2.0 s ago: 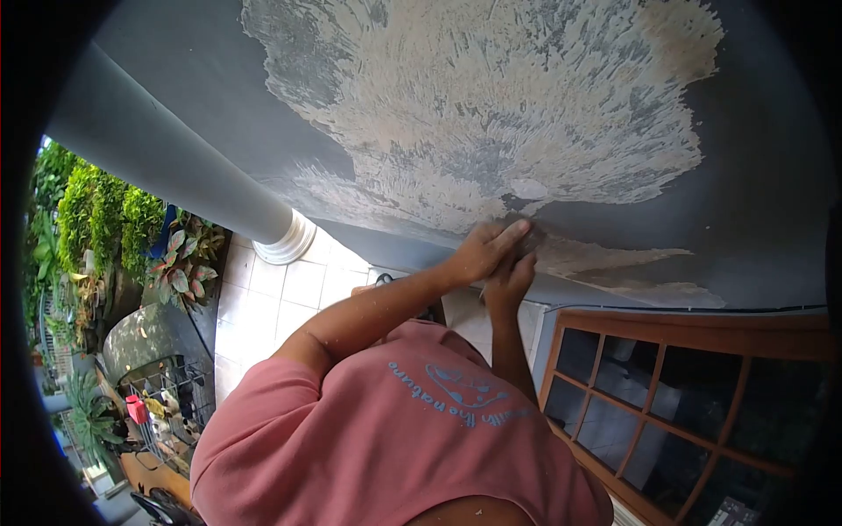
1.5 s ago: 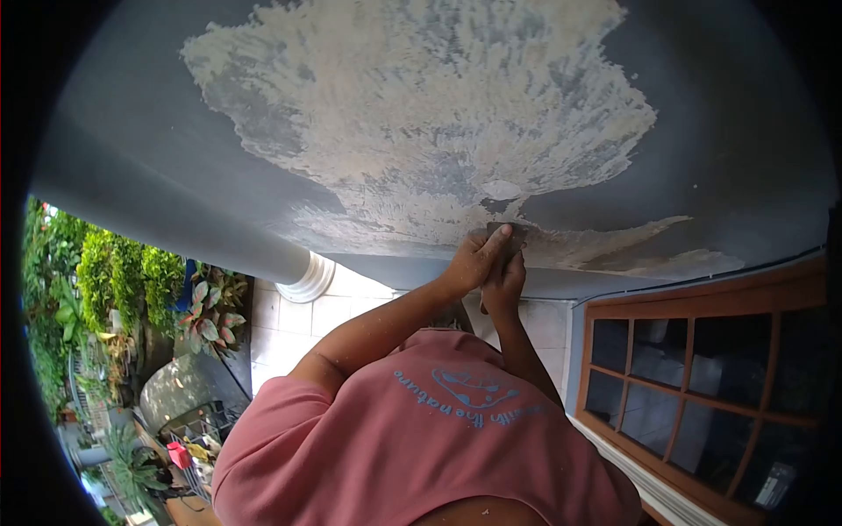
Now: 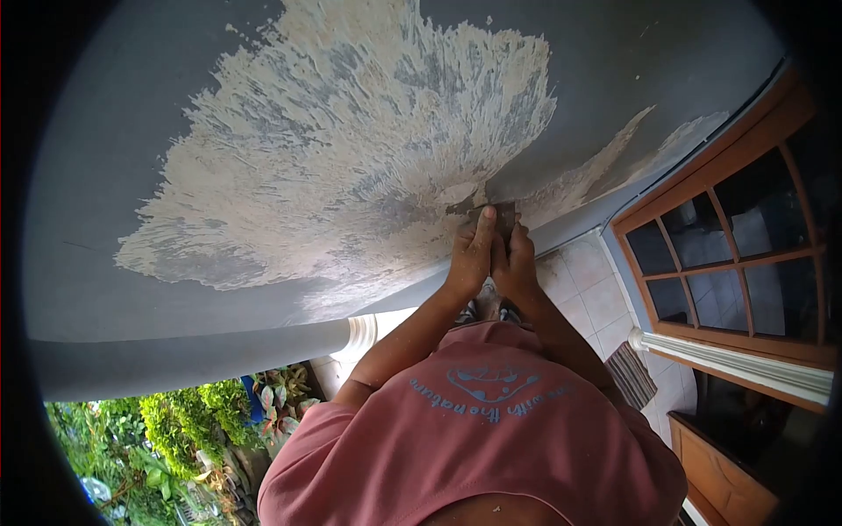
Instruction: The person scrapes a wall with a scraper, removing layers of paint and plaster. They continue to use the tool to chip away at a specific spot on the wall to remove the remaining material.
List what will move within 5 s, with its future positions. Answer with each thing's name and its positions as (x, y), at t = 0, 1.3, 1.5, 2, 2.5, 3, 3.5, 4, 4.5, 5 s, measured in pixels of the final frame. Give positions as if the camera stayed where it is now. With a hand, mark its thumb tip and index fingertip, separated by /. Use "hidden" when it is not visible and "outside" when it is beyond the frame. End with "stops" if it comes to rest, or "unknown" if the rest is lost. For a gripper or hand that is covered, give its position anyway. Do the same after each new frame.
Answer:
metal paint scraper: (500, 224) (483, 236) (487, 238) (490, 237) (488, 230) (490, 232) (493, 230) (492, 232) (501, 223) (503, 217)
left hand: (488, 210)/(502, 255) (474, 226)/(490, 252) (479, 225)/(490, 262) (482, 228)/(492, 263) (481, 223)/(494, 256) (480, 221)/(505, 243) (483, 219)/(490, 258) (491, 219)/(507, 247) (496, 210)/(514, 239) (495, 205)/(520, 218)
right hand: (493, 236)/(504, 216) (478, 242)/(478, 240) (480, 242)/(482, 236) (485, 246)/(485, 242) (484, 236)/(487, 226) (484, 245)/(486, 240) (485, 236)/(486, 228) (484, 244)/(487, 235) (491, 234)/(500, 221) (490, 227)/(493, 223)

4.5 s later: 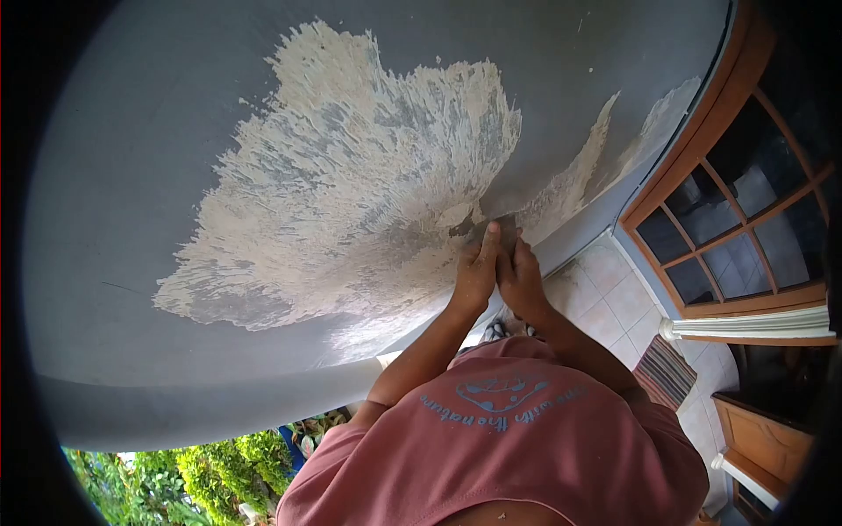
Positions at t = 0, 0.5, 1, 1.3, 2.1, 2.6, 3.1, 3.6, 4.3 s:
metal paint scraper: (503, 237) (503, 230) (472, 248) (476, 259) (479, 253) (480, 251) (475, 262) (477, 257) (478, 264)
left hand: (494, 225)/(517, 249) (492, 220)/(519, 229) (463, 249)/(488, 247) (471, 259)/(487, 274) (476, 255)/(484, 279) (473, 250)/(480, 269) (472, 261)/(483, 288) (473, 258)/(486, 279) (475, 264)/(488, 282)
right hand: (496, 249)/(503, 236) (494, 242)/(496, 239) (492, 270)/(482, 276) (496, 276)/(495, 294) (495, 265)/(500, 278) (496, 263)/(505, 278) (494, 274)/(496, 283) (496, 273)/(499, 280) (498, 275)/(508, 290)

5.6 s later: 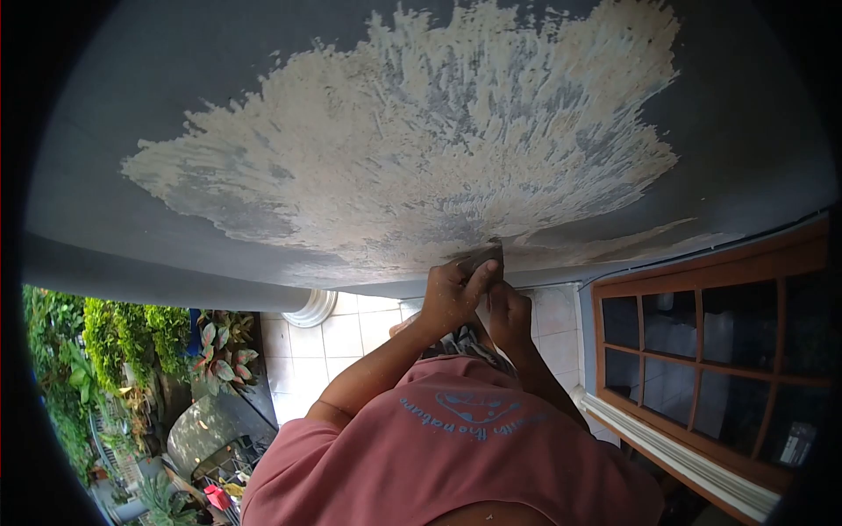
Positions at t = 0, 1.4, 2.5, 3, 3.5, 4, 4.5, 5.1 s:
left hand: (490, 267)/(485, 280) (491, 270)/(485, 270) (494, 266)/(489, 273) (502, 261)/(498, 269) (497, 267)/(494, 280) (499, 263)/(497, 273) (495, 266)/(492, 275) (495, 267)/(491, 276)
right hand: (492, 287)/(483, 288) (496, 294)/(486, 314) (499, 287)/(489, 292) (507, 282)/(500, 289) (502, 288)/(494, 293) (508, 282)/(502, 294) (500, 290)/(495, 299) (498, 291)/(492, 299)

